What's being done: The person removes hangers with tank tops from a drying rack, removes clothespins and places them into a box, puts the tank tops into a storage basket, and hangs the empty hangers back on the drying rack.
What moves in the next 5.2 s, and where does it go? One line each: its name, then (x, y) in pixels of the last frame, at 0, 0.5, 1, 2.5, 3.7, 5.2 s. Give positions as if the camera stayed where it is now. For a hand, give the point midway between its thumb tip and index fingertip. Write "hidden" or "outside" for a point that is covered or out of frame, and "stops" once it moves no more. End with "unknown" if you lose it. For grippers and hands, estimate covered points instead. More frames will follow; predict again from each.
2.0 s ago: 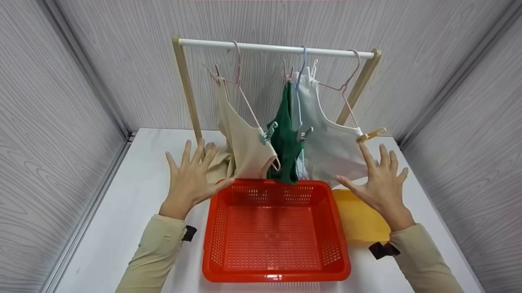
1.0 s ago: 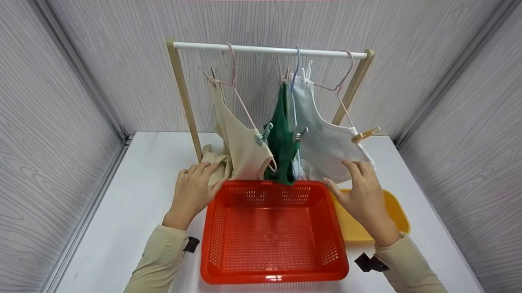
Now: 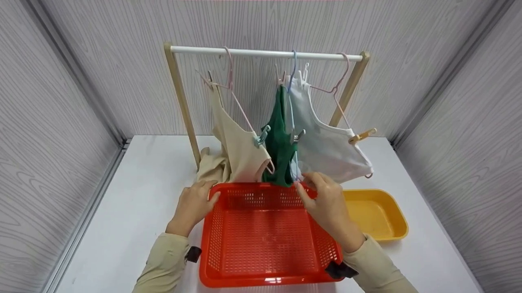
left hand: (215, 183) (214, 185) (212, 186) (200, 188) (195, 190) (203, 177)
right hand: (295, 176) (282, 176) (265, 171) (259, 152) (261, 145) (260, 145)

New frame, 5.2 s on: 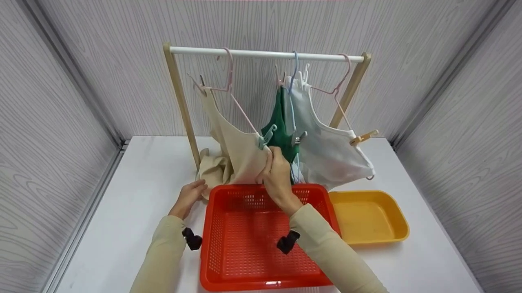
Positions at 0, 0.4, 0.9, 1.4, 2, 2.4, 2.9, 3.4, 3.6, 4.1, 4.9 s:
beige tank top: (237, 153) (236, 153) (236, 149) (237, 150) (238, 150) (237, 151) (232, 160) (233, 162) stops
pink hanger: (229, 92) (233, 92) (238, 80) (239, 78) (242, 79) (239, 81) (238, 86) (239, 88) (238, 90) (237, 92) (246, 94)
teal clothespin: (268, 137) (271, 136) (277, 131) (279, 132) (285, 135) (283, 135) (284, 137) (286, 139) (287, 140) (287, 142) (294, 144)
dusty pink clothespin: (200, 84) (201, 85) (201, 70) (200, 68) (202, 68) (198, 71) (195, 77) (196, 81) (195, 83) (193, 86) (199, 86)
left hand: (202, 178) (207, 170) (205, 165) (209, 158) (204, 152) (216, 150) (247, 190) (230, 184) (221, 179) (218, 185) (233, 178)
right hand: (261, 147) (266, 146) (271, 141) (273, 143) (277, 146) (277, 146) (278, 149) (280, 150) (281, 151) (282, 152) (289, 155)

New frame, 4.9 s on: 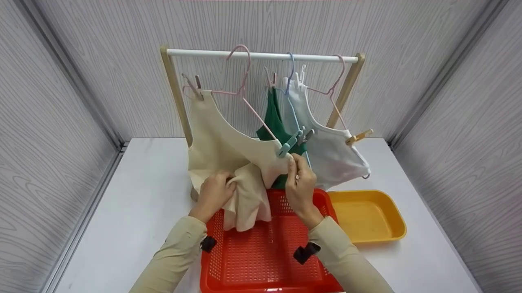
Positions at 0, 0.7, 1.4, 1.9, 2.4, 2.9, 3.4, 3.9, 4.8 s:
beige tank top: (233, 164) (236, 176) (235, 174) (236, 174) (243, 178) (248, 196) (248, 198) (255, 204) (266, 217)
pink hanger: (242, 94) (246, 96) (245, 99) (247, 100) (251, 99) (253, 111) (257, 114) (260, 122) (277, 140)
teal clothespin: (290, 143) (296, 144) (296, 145) (299, 146) (304, 146) (307, 152) (312, 153) (320, 161) (341, 174)
dusty pink clothespin: (196, 87) (199, 89) (195, 92) (197, 94) (201, 94) (203, 112) (202, 114) (199, 126) (213, 151)
left hand: (231, 178) (247, 214) (250, 187) (250, 187) (257, 189) (260, 234) (261, 232) (249, 221) (211, 193)
right hand: (285, 155) (291, 156) (291, 157) (295, 157) (299, 157) (304, 162) (309, 165) (318, 170) (343, 179)

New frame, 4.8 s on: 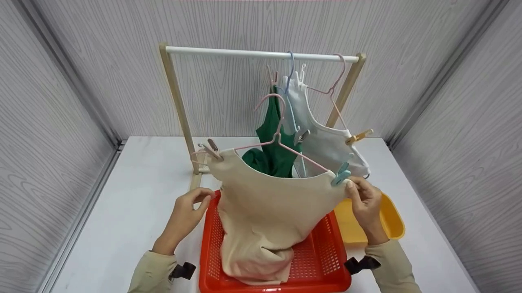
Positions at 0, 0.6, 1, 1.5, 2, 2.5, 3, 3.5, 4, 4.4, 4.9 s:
beige tank top: (265, 217) (267, 224) stops
pink hanger: (277, 139) (274, 151) (272, 157) (270, 160) (272, 163) (274, 166) (276, 169) (278, 172) stops
teal clothespin: (341, 174) (340, 176) (338, 179) (337, 180) (337, 182) (336, 182) (336, 182) (337, 182) (338, 184) (339, 185) (340, 187)
dusty pink clothespin: (212, 151) (213, 166) (210, 175) (208, 179) (209, 183) (208, 185) (209, 186) (210, 187) stops
left hand: (210, 192) (194, 176) (202, 176) (207, 181) (209, 184) stops
right hand: (342, 179) (342, 184) (340, 186) (337, 186) (338, 187) (338, 186) (338, 181) (337, 179) (331, 182) (331, 184) (334, 188)

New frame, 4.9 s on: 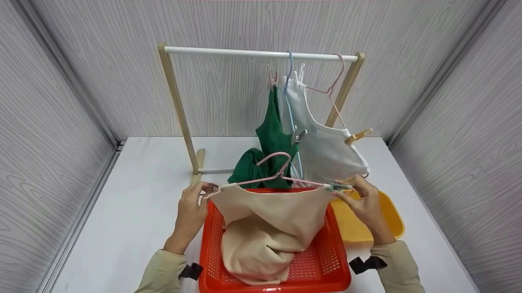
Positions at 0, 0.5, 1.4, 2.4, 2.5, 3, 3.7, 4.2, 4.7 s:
teal clothespin: (340, 186) (344, 187) (355, 190) (360, 204) (358, 205) (351, 209) (345, 214) (342, 217) (340, 223)
right hand: (333, 187) (340, 185) (350, 187) (354, 201) (351, 202) (342, 207) (336, 214) (335, 216) (335, 219)

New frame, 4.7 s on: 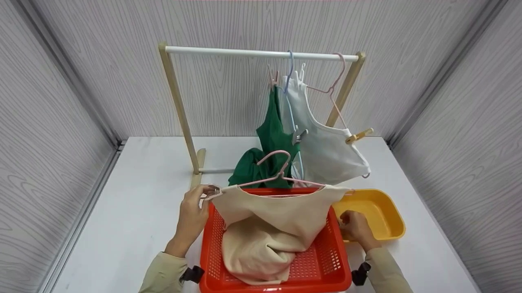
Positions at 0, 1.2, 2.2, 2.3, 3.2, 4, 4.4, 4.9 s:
beige tank top: (267, 228) (267, 228) (268, 228) (268, 228) (266, 230) (261, 236) (261, 238) (258, 240)
right hand: (336, 219) (340, 208) (326, 202) (321, 202) (273, 204) (242, 208) (230, 202) (221, 194)

